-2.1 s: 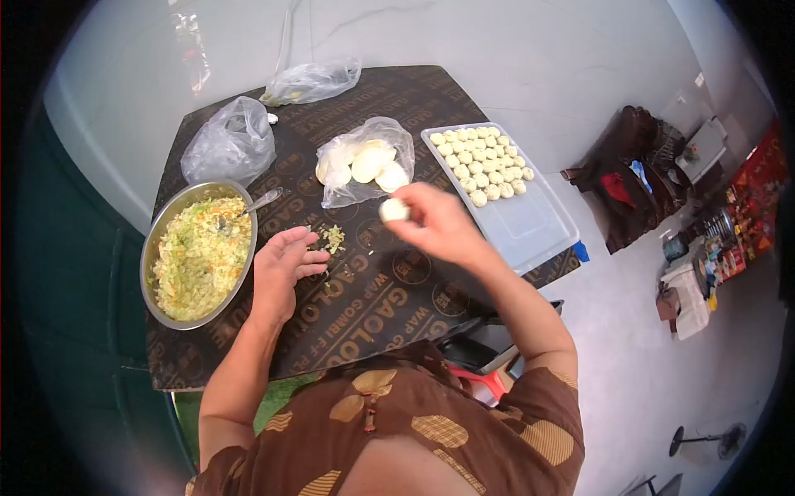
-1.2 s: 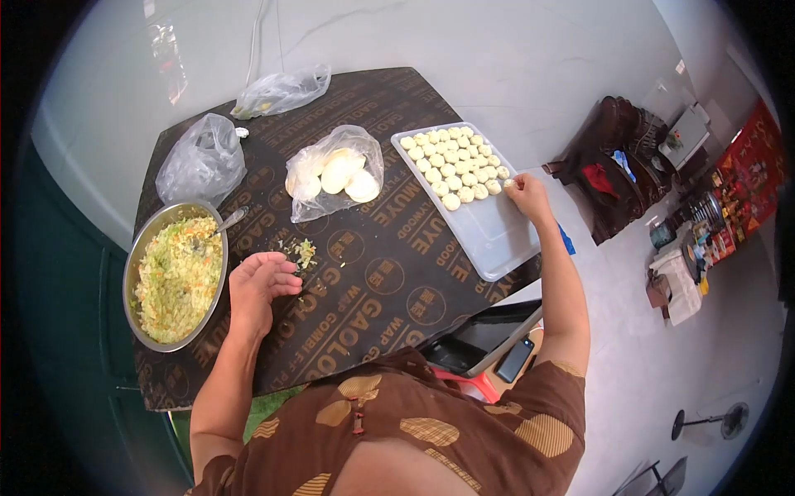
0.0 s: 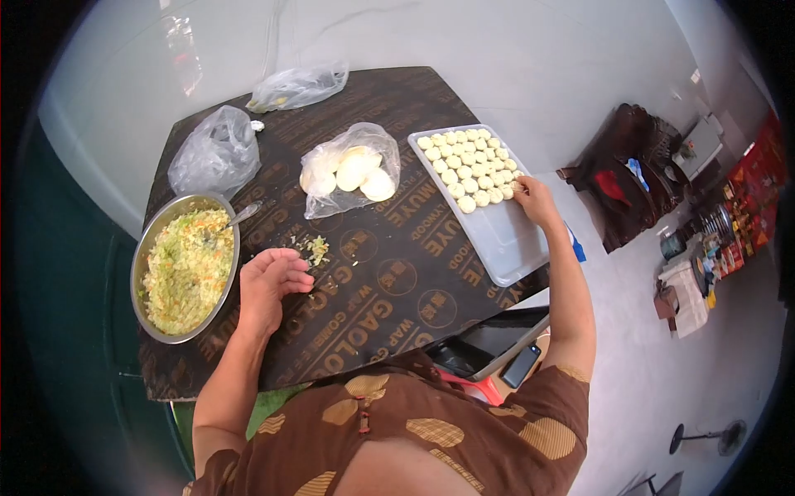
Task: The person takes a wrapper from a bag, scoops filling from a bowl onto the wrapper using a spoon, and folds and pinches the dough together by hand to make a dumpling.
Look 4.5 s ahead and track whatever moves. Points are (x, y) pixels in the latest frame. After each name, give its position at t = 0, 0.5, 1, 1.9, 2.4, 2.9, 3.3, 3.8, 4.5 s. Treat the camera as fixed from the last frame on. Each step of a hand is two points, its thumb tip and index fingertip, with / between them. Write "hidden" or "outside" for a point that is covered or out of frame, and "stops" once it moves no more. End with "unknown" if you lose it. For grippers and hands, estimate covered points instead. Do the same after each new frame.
left hand: (283, 256)/(294, 256) (301, 308)/(291, 267) (316, 320)/(257, 278) (280, 242)/(283, 219) (257, 270)/(281, 239) (285, 242)/(298, 226) (300, 268)/(306, 258) (304, 265)/(309, 257) (306, 267)/(309, 262)
right hand: (515, 192)/(517, 184) (482, 197)/(480, 178) (383, 294)/(380, 254) (284, 252)/(283, 231) (269, 245)/(265, 211) (302, 258)/(299, 227) (357, 177)/(353, 173) (360, 179)/(358, 175) (350, 185)/(349, 181)

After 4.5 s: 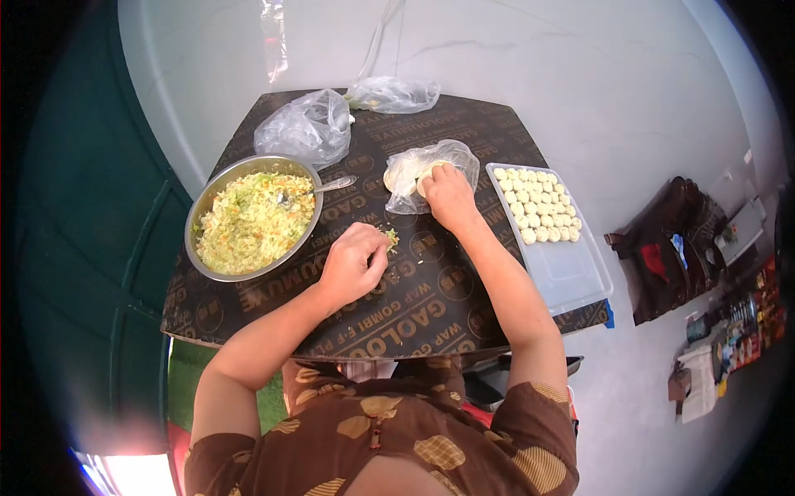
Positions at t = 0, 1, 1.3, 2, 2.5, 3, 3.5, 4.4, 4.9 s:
round dough wrapper: hidden hidden hidden hidden hidden hidden (395, 178) (370, 222) (370, 224)
clear plastic bag of dough wrappers: (430, 175) (425, 175) (423, 174) (424, 173) (427, 174) (419, 172) (379, 166) (385, 169) (385, 169)
left hand: (381, 248)/(386, 244) (378, 257)/(382, 254) (380, 259)/(384, 257) (379, 258)/(383, 256) (398, 227)/(398, 210) (389, 203)/(379, 178) (369, 213)/(352, 176) (363, 222)/(374, 218) (359, 219)/(372, 224)
right hand: (432, 191)/(432, 188) (443, 175)/(442, 172) (436, 189)/(435, 183) (433, 191)/(432, 188) (436, 185)/(438, 184) (449, 180)/(452, 181) (402, 176)/(406, 179) (389, 214)/(388, 205) (389, 216)/(386, 210)

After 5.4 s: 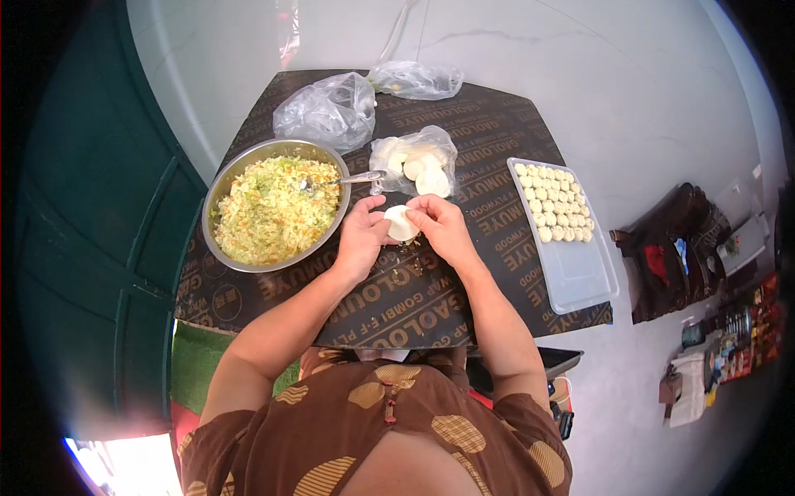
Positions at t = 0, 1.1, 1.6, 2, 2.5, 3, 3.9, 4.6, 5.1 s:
left hand: (390, 219)/(386, 202) (402, 224)/(400, 219) (400, 220)/(399, 218) (393, 216)/(395, 213) (394, 213)/(397, 213) (398, 219)/(399, 215) (393, 215)/(390, 217) (395, 219)/(396, 217) (398, 218)/(398, 217)
right hand: (411, 211)/(409, 204) (404, 211)/(405, 215) (413, 208)/(415, 211) (407, 213)/(411, 214) (415, 208)/(417, 211) (412, 211)/(412, 214) (403, 219)/(403, 221) (403, 221)/(403, 222) (411, 208)/(408, 208)

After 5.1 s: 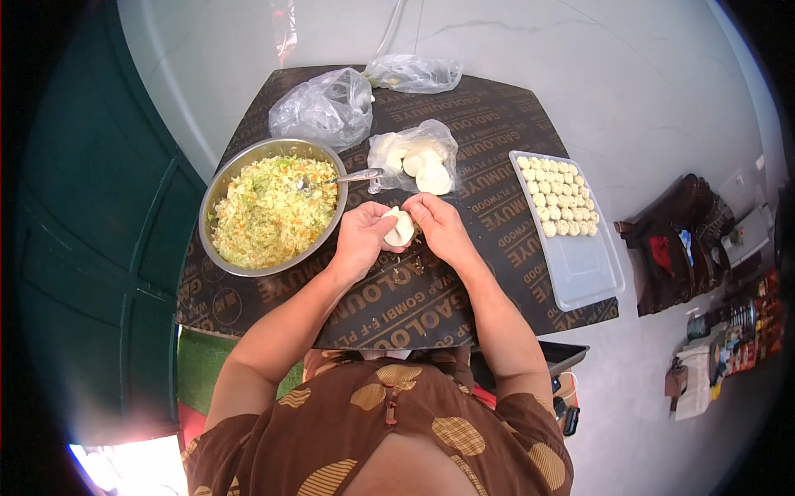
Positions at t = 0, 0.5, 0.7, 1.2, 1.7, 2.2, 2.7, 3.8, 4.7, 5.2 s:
left hand: (397, 216)/(397, 215) (399, 223)/(405, 225) (401, 223)/(406, 225) (407, 225)/(406, 222) (405, 225)/(407, 220) (409, 228)/(407, 222) (406, 224)/(405, 221) (406, 227)/(406, 228) (395, 216)/(402, 223) (391, 213)/(396, 219)
right hand: (410, 206)/(407, 206) (405, 214)/(409, 214) (408, 211)/(411, 211) (406, 215)/(407, 215) (410, 214)/(410, 215) (412, 211)/(413, 212) (409, 216)/(411, 216) (412, 217)/(414, 218) (407, 221)/(412, 221) (408, 223)/(411, 225)

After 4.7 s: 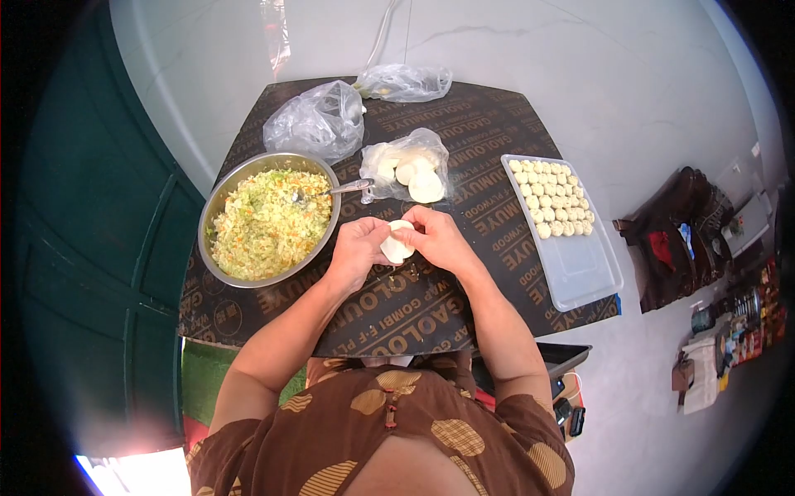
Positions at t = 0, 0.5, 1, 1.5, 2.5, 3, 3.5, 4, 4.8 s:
round dough wrapper: (397, 242) (397, 241) (402, 252) (325, 263) (211, 216) (216, 215) (247, 221) (262, 226) (260, 220)
metal spoon: (333, 191) (333, 191) (333, 191) (330, 193) (311, 213) (330, 205) (324, 191) (284, 216) (305, 209)
left hand: (388, 224)/(395, 231) (384, 222)/(389, 227) (404, 247)/(405, 242) (321, 253)/(330, 246) (200, 204)/(211, 204) (205, 202)/(217, 203) (236, 216)/(242, 205) (248, 215)/(258, 205) (245, 215)/(253, 203)
right hand: (400, 229)/(405, 229) (401, 231)/(404, 233) (402, 222)/(402, 218) (354, 189)/(349, 188) (323, 193)/(323, 196) (334, 187)/(328, 198) (358, 163)/(348, 173) (313, 217)/(307, 214) (341, 211)/(332, 208)

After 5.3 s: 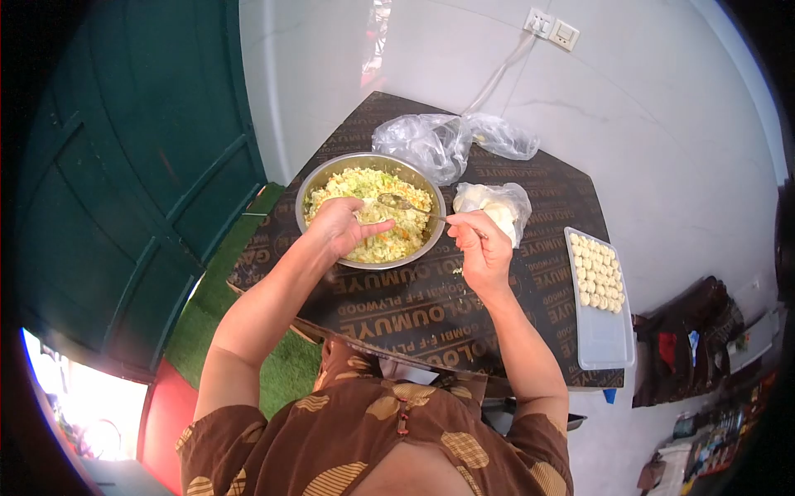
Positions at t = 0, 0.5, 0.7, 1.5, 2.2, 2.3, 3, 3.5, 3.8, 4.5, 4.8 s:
round dough wrapper: (370, 212) (373, 216) (375, 217) (370, 207) (504, 265) (507, 277) (477, 267) stops
metal spoon: (424, 211) (421, 215) (416, 220) (443, 211) (431, 226) stops
left hand: (362, 201)/(368, 194) (377, 203)/(380, 192) (382, 205)/(384, 196) (371, 202)/(372, 192) (503, 254)/(513, 251) (503, 271)/(515, 266) (474, 261)/(486, 258) (472, 261)/(485, 259) (468, 264)/(483, 258) (473, 274)/(486, 263) (473, 272)/(485, 264)
right hand: (458, 227)/(450, 222) (450, 224)/(444, 219) (435, 226)/(433, 220) (467, 209)/(459, 208) (529, 225)/(512, 229) (530, 233)/(519, 233) (498, 265)/(497, 262) (489, 265)/(486, 261) (494, 266)/(491, 261) (488, 273)/(487, 266) (487, 273)/(486, 264)

